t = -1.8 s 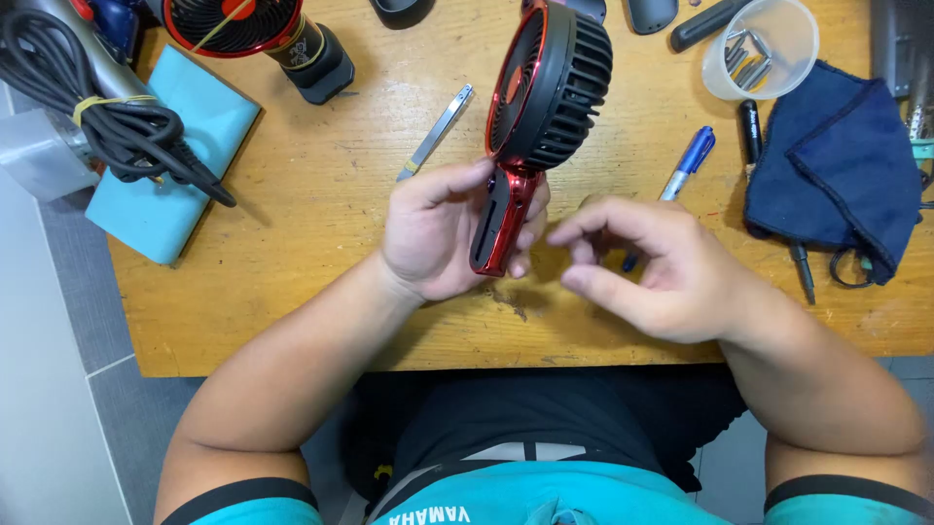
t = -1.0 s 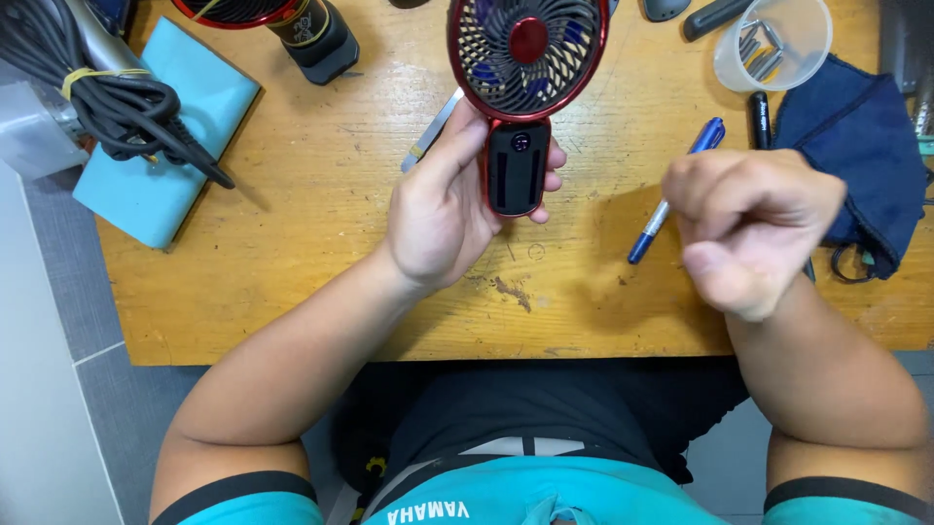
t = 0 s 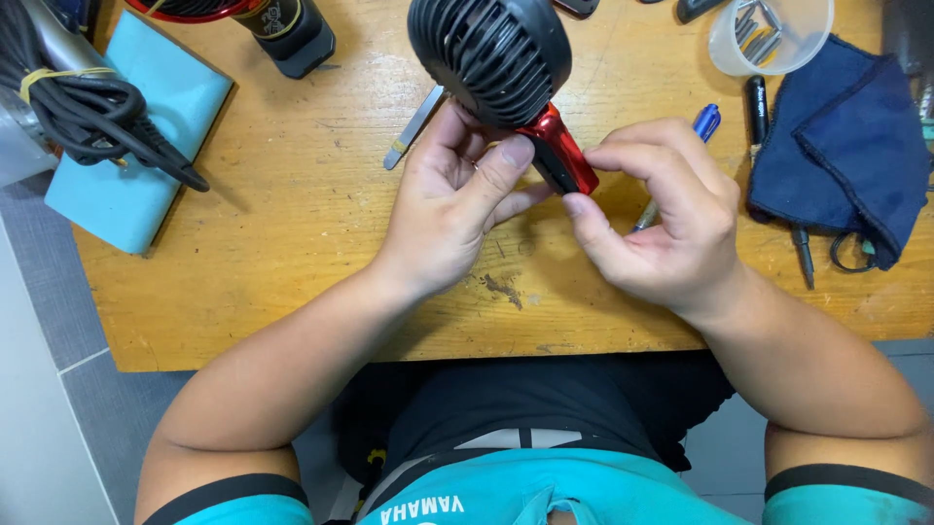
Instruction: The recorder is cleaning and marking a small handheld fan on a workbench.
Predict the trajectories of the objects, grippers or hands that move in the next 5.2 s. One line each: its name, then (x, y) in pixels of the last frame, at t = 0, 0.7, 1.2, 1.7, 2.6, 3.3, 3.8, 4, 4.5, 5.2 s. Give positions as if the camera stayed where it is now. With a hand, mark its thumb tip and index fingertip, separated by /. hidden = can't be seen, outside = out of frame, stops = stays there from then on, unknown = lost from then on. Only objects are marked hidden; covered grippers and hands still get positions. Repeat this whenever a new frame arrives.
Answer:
red and black handheld fan with flat handle: (505, 80) (540, 117) (565, 103) (581, 96) (618, 115) (613, 129) (645, 95) (637, 90) (606, 61) (620, 27)
left hand: (515, 154)/(523, 106) (552, 190)/(544, 141) (531, 169)/(535, 156) (534, 169)/(539, 148) (554, 186)/(552, 156) (568, 183)/(551, 175) (569, 176)/(571, 145) (561, 174)/(560, 151) (550, 158)/(560, 122) (572, 189)/(556, 80)
right hand: (575, 197)/(593, 151) (587, 182)/(604, 169) (605, 174)/(608, 158) (608, 166)/(602, 146) (599, 177)/(603, 146) (577, 185)/(600, 153) (610, 163)/(623, 125) (613, 159)/(621, 120) (599, 161)/(608, 110) (618, 149)/(633, 80)

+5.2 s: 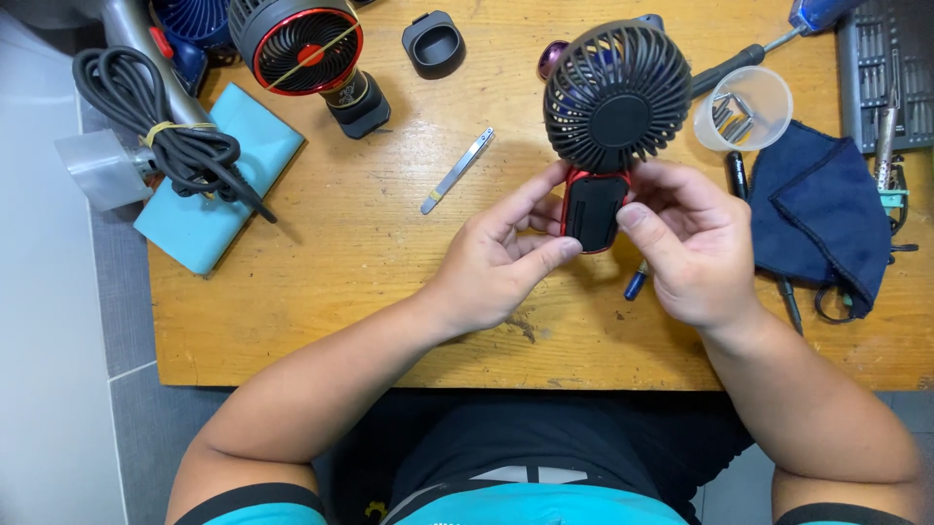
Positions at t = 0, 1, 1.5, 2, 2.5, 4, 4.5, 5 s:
red and black handheld fan with flat handle: (613, 124) (532, 130) (574, 151) (573, 172) (585, 183) (576, 192) (574, 203) (629, 255)
left hand: (578, 244)/(564, 160) (555, 220)/(569, 195) (525, 203)/(562, 185) (540, 231)/(568, 199) (556, 249)/(582, 217) (547, 251)/(577, 213) (538, 262)/(567, 245) (569, 307)/(600, 283)
right hand: (615, 214)/(626, 162) (558, 248)/(566, 197) (592, 221)/(572, 202) (576, 224)/(573, 212) (590, 230)/(576, 205) (574, 242)/(572, 205) (566, 262)/(575, 204) (774, 220)/(622, 152)

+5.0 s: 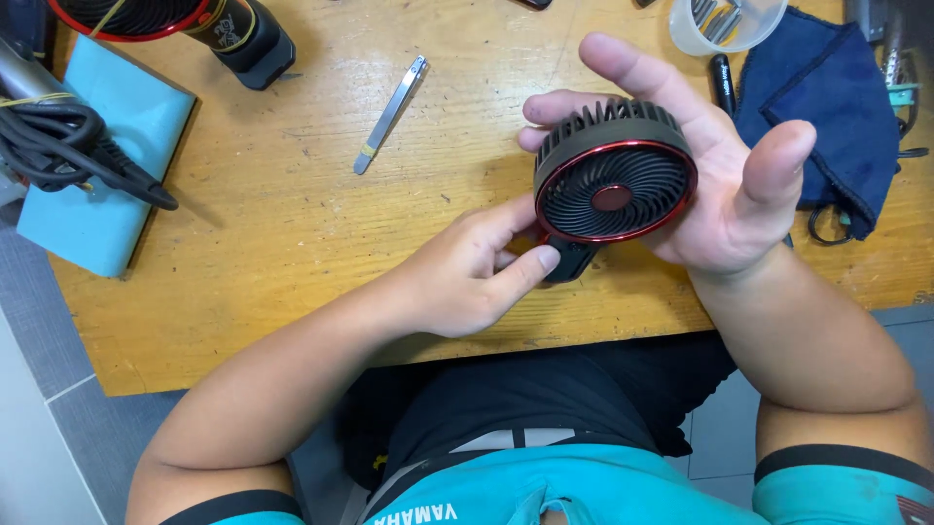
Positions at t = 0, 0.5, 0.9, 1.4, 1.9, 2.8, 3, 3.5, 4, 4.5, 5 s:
red and black handheld fan with flat handle: (609, 187) (620, 250) (612, 470) (577, 489) (650, 370) (621, 210) (625, 214) (618, 222) (681, 446) (673, 485) (662, 461)
left hand: (540, 257)/(575, 223) (544, 350)/(574, 289) (539, 492)/(544, 436) outside/(539, 477) (574, 352)/(573, 310) (532, 227)/(544, 166) (528, 223)/(542, 164) (530, 233)/(543, 172) (570, 406)/(565, 360) (561, 490)/(578, 426) (547, 492)/(551, 420)
right hand: (805, 137)/(596, 51) (804, 93)/(597, 66) (755, 126)/(586, 102) (701, 127)/(574, 110) (754, 122)/(566, 128) (773, 137)/(618, 143) (745, 154)/(624, 162) (745, 168)/(641, 125) (793, 141)/(615, 152) (684, 147)/(581, 143) (656, 150)/(575, 142)

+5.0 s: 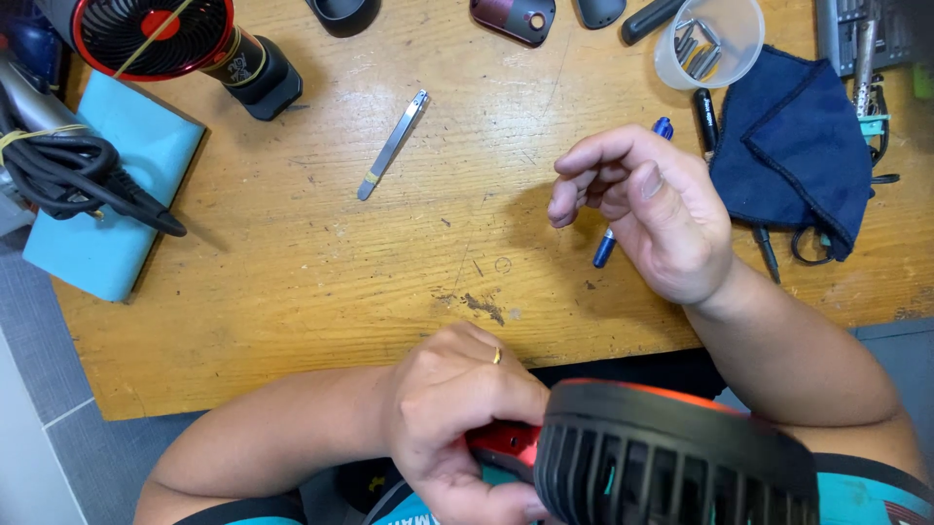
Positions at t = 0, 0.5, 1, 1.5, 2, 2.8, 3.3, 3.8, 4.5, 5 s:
red and black handheld fan with flat handle: (657, 456) (619, 234) (600, 201) (581, 197) (560, 243) (468, 265) (472, 302) (494, 229) (510, 130) (534, 151)
left hand: (549, 490)/(551, 420) (574, 324)/(549, 264) (560, 271)/(541, 217) (551, 249)/(513, 152) (594, 288)/(582, 199) (414, 192)/(503, 173) (433, 223)/(528, 228) (406, 172)/(481, 116) (508, 213)/(501, 155) (524, 202)/(482, 204)
right hand: (643, 169)/(569, 163) (808, 154)/(592, 105) (693, 149)/(580, 108) (674, 143)/(567, 118) (598, 203)/(524, 152) (648, 235)/(583, 146) (570, 243)/(548, 234) (515, 298)/(491, 262) (616, 113)/(606, 93) (525, 51)/(542, 38)

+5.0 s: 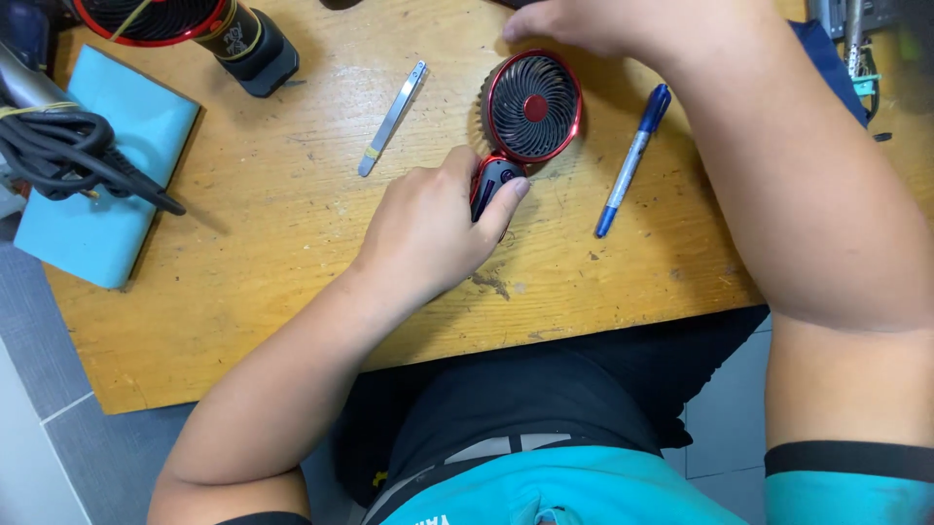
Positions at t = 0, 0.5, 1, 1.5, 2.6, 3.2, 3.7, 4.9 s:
glossy purple-black cover plate with hole: hidden (578, 36) (561, 199) (559, 184) hidden hidden hidden hidden
dark blue cleaning cloth: (827, 66) (827, 66) (785, 92) (796, 91) (595, 243) (611, 187) (584, 192) (585, 204)
left hand: (515, 181)/(473, 185) (489, 137)/(457, 147) (548, 209)/(576, 170) (540, 192)/(567, 156) (548, 225)/(548, 177) (530, 269)/(512, 274) outside (483, 216)/(489, 200)
right hand: (511, 25)/(528, 11) (596, 61)/(625, 12) (787, 138)/(808, 110) (800, 120)/(793, 116) (597, 208)/(571, 169) (621, 134)/(612, 87) (609, 119)/(587, 82) (599, 144)/(571, 136)

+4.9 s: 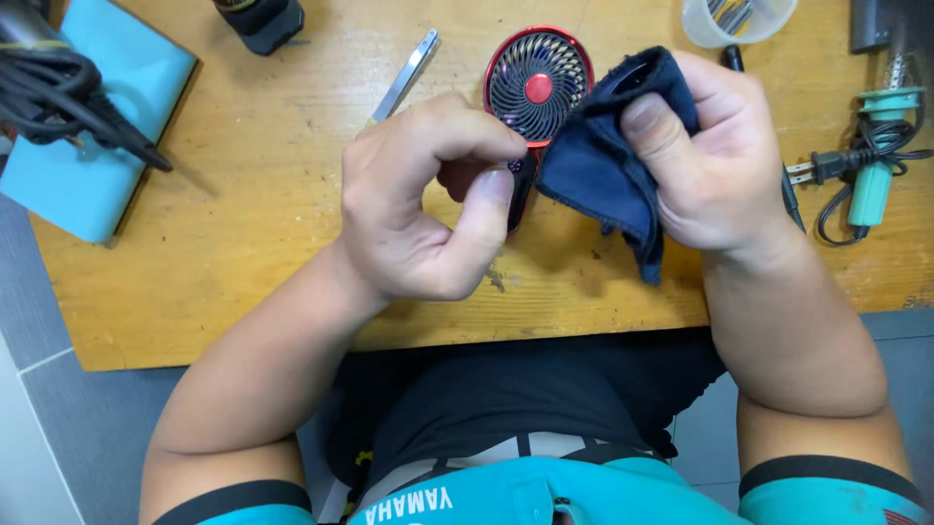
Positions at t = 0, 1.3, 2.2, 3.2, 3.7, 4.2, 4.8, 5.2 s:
glossy purple-black cover plate with hole: hidden (555, 153) (513, 90) (588, 163) (593, 164) (533, 192) (620, 100) (596, 83)
dark blue cleaning cloth: (616, 157) (617, 191) (631, 119) (602, 162) (632, 151) (555, 136) (655, 124) (643, 106)
left hand: (499, 171)/(510, 150) (528, 142)/(541, 102) (457, 105)/(485, 70) (557, 211)/(567, 162) (556, 212)/(540, 171) (563, 226)/(521, 147) (477, 142)/(445, 69) (512, 139)/(492, 58)
right hand: (628, 109)/(598, 100) (607, 144)/(586, 138) (704, 107)/(621, 61) (597, 166)/(596, 136) (613, 158)/(650, 118) (570, 187)/(550, 169) (662, 100)/(693, 65) (636, 84)/(668, 50)

